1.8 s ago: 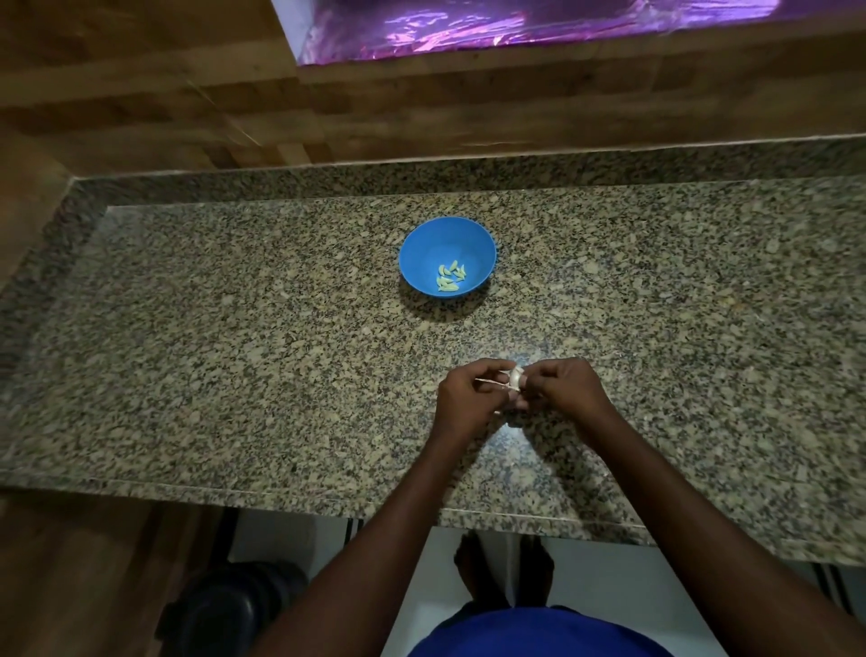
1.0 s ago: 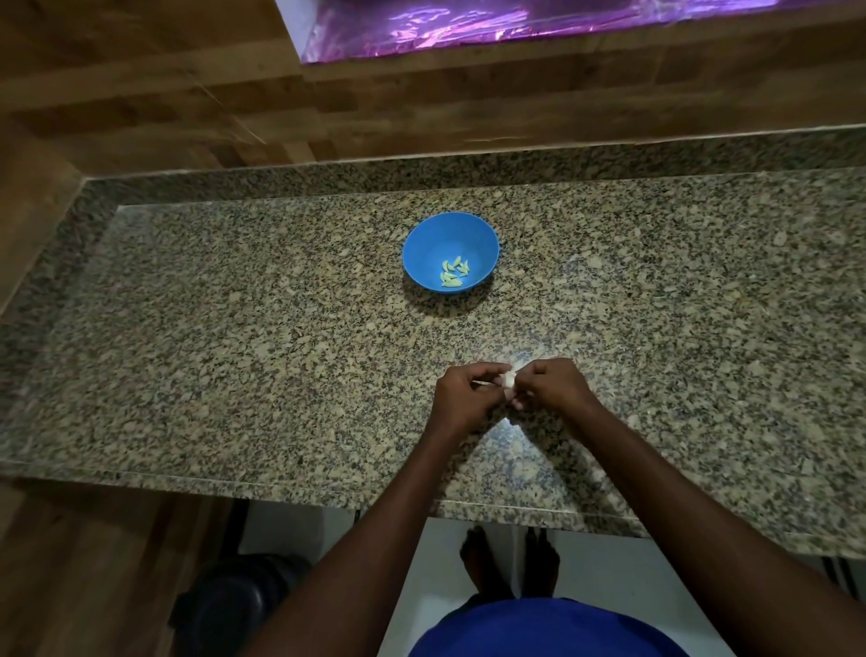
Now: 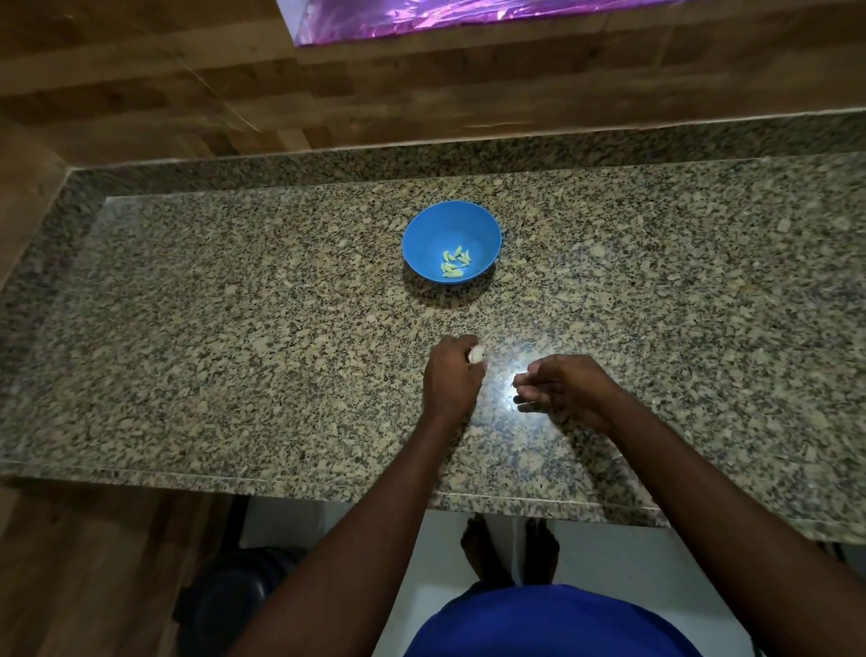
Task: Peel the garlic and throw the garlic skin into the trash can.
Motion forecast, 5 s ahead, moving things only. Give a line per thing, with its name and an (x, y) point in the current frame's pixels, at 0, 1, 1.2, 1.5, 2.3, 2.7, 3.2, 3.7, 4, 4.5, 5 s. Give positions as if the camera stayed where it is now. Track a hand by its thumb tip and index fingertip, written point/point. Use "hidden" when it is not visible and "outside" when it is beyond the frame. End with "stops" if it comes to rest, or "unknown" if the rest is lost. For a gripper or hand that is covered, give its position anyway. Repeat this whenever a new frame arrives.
small garlic clove: (521, 378) (540, 376) hidden hidden hidden (537, 381) (544, 386) (545, 373) (536, 371) (547, 366) (537, 380)
left hand: (481, 363)/(476, 343) (513, 409)/(509, 360) (517, 413)/(506, 362) (517, 416)/(504, 362) (518, 421)/(504, 364) (516, 417)/(506, 367) (539, 388)/(538, 385) (536, 373)/(536, 373) (522, 375)/(527, 374) (539, 368)/(542, 366) (534, 380)/(532, 378)
right hand: (531, 378)/(529, 377) (544, 380)/(547, 383) (546, 382)/(547, 386) (547, 370)/(546, 377) (540, 382)/(549, 381) (542, 382)/(541, 384) (547, 385)/(550, 397) (550, 381)/(566, 380) (542, 371)/(556, 394) (555, 376)/(558, 373) (553, 383)/(555, 387)

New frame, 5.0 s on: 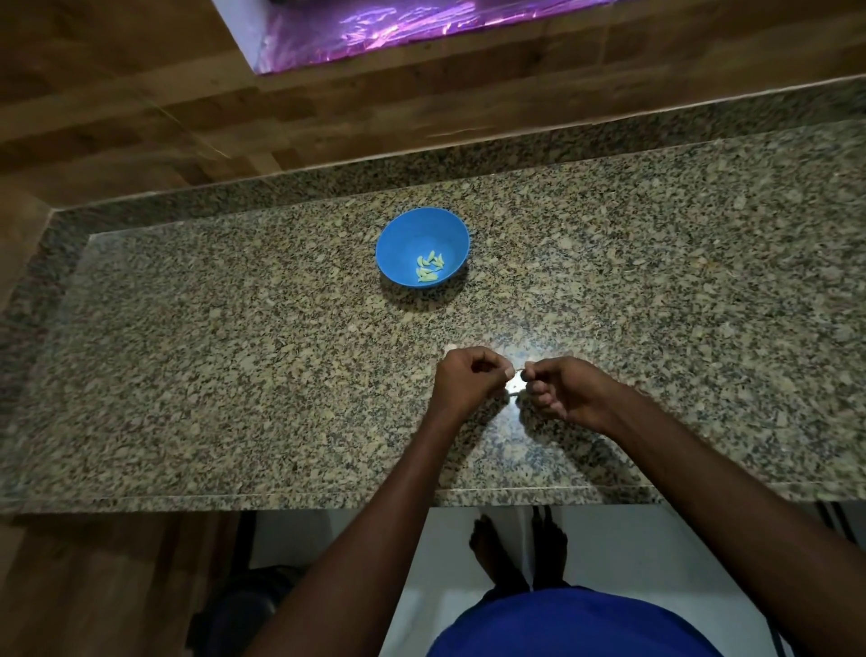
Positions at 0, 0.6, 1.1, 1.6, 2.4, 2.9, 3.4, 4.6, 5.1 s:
left hand: (509, 372)/(506, 370) (519, 370)/(515, 374) (516, 369)/(517, 388) (517, 365)/(518, 387) (497, 364)/(500, 375) (496, 379)/(500, 379) (512, 370)/(513, 365) (507, 370)/(512, 363) (487, 358)/(500, 354)
right hand: (528, 374)/(529, 377) (527, 367)/(533, 390) (528, 366)/(535, 390) (537, 369)/(540, 387) (529, 361)/(538, 366) (531, 366)/(535, 373) (526, 366)/(528, 372) (537, 377)/(538, 379) (556, 382)/(559, 391)

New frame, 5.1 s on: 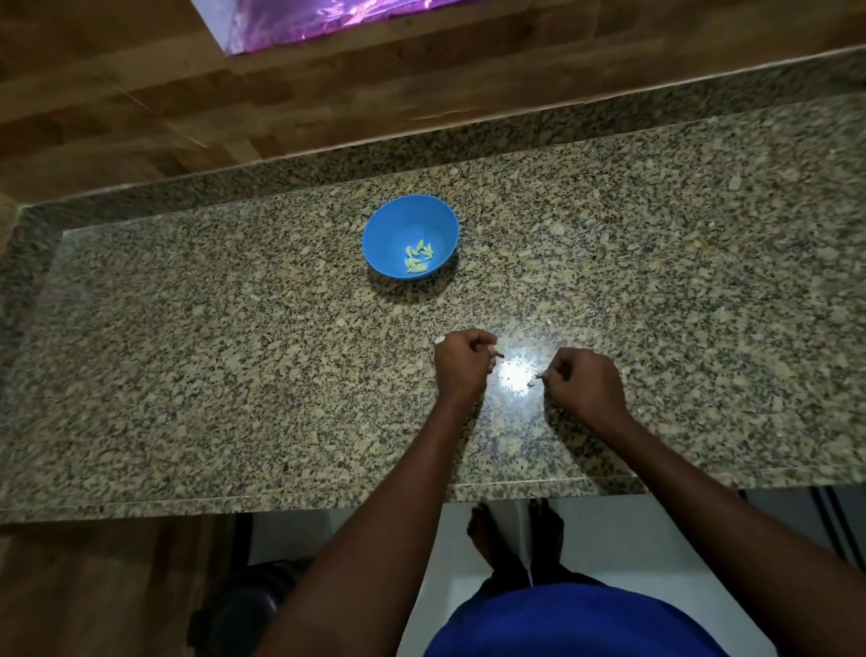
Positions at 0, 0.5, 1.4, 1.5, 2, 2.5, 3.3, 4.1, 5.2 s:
bits of garlic skin: (540, 375) (534, 385) (522, 404) (490, 415) (166, 622) outside hidden hidden hidden
left hand: (479, 350)/(493, 346) (540, 353)/(548, 323) (469, 416)/(471, 415) (439, 429)/(439, 427) outside outside outside outside (468, 409)/(477, 418)
right hand: (550, 373)/(553, 382) (584, 360)/(593, 393) (525, 400)/(529, 425) (491, 410)/(497, 432) (174, 618)/(177, 627) outside (212, 643)/(222, 635) (165, 645)/(169, 651) (536, 385)/(524, 405)

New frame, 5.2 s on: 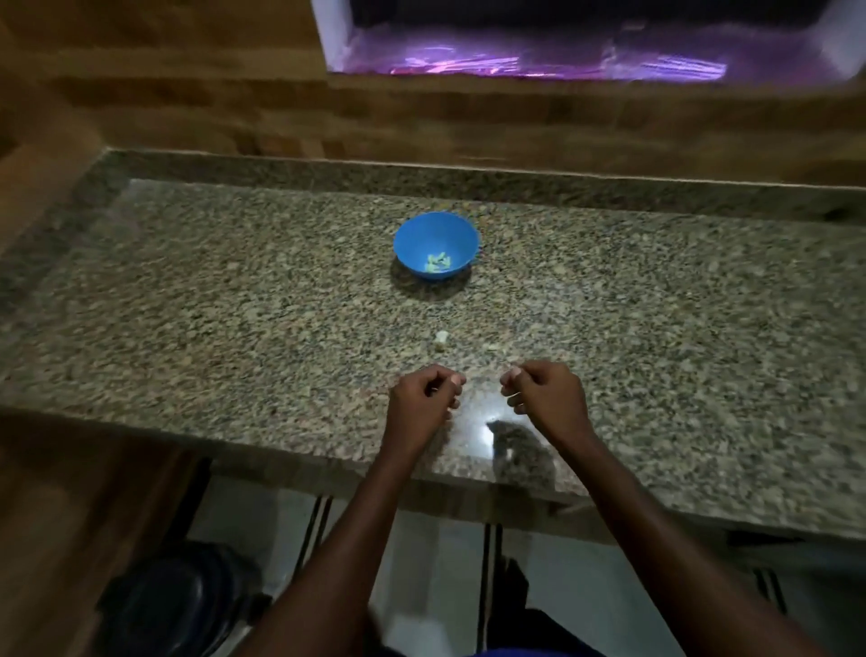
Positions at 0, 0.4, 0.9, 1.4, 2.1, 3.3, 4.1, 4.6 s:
white garlic bulb: (441, 339) (441, 339) (441, 339) (441, 339) (487, 338) (485, 336) (481, 334) (453, 331)
small garlic clove: (494, 347) (513, 347) (466, 261) (421, 264) (421, 264) (421, 264) hidden hidden
left hand: (455, 378)/(462, 387) (482, 383)/(477, 369) (413, 355)/(406, 328) (430, 349)/(412, 328) (485, 341)/(486, 331) (484, 345)/(484, 329) (480, 343)/(480, 330) (448, 337)/(451, 320)
right hand: (518, 371)/(504, 386) (507, 353)/(507, 348) (470, 258)/(472, 262) (457, 256)/(457, 266) (492, 336)/(492, 340) (491, 343)/(486, 341) (489, 358)/(481, 349) (503, 364)/(501, 362)

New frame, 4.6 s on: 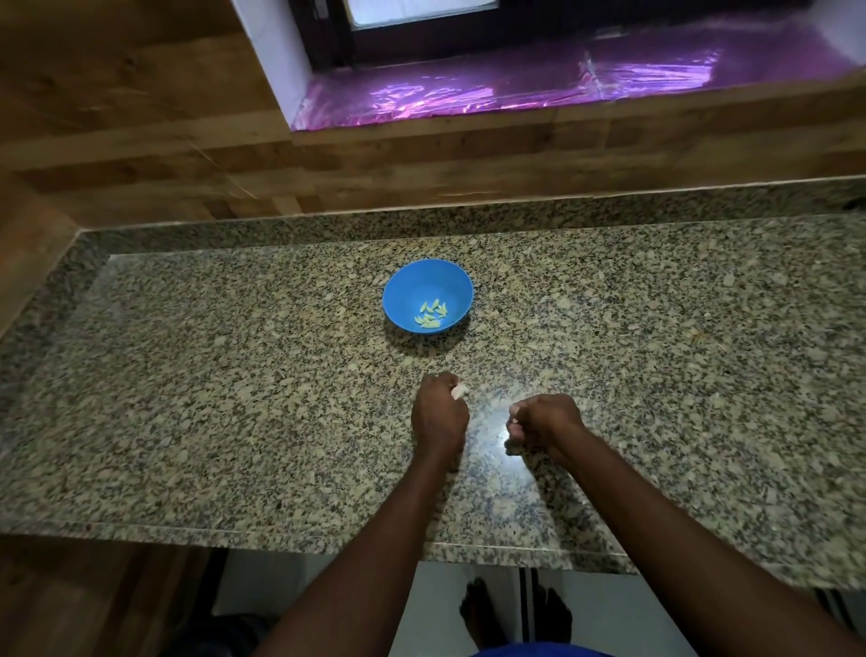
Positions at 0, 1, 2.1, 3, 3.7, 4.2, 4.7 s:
left hand: (454, 401)/(455, 380) (520, 416)/(516, 404) (495, 439)/(499, 415) (528, 420)/(525, 418) (516, 415)/(517, 414) (510, 415)/(512, 413) (518, 420)/(515, 412)
right hand: (517, 424)/(515, 424) (525, 419)/(529, 422) (532, 412)/(542, 421) (540, 419)/(541, 433) (535, 418)/(530, 425) (535, 428)/(533, 437) (523, 416)/(526, 422)

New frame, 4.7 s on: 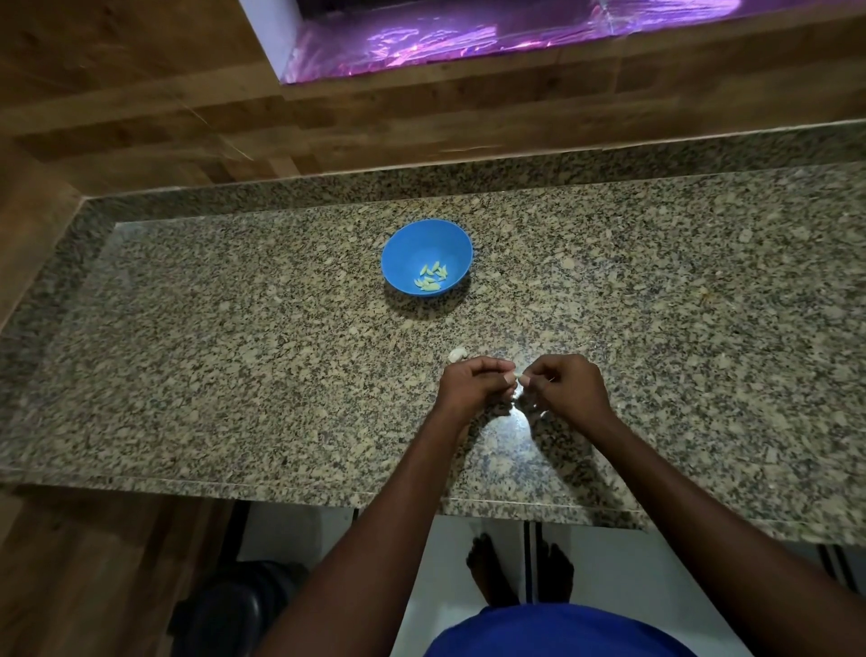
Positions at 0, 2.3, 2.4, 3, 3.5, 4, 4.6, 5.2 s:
small garlic clove: (516, 379) (517, 359) (517, 359) (517, 359) (517, 359) hidden hidden hidden
right hand: (520, 377)/(523, 383) (543, 393)/(546, 393) (551, 389)/(545, 393) (529, 377)/(528, 384) (388, 476)/(378, 481) outside outside (217, 614)/(224, 613)

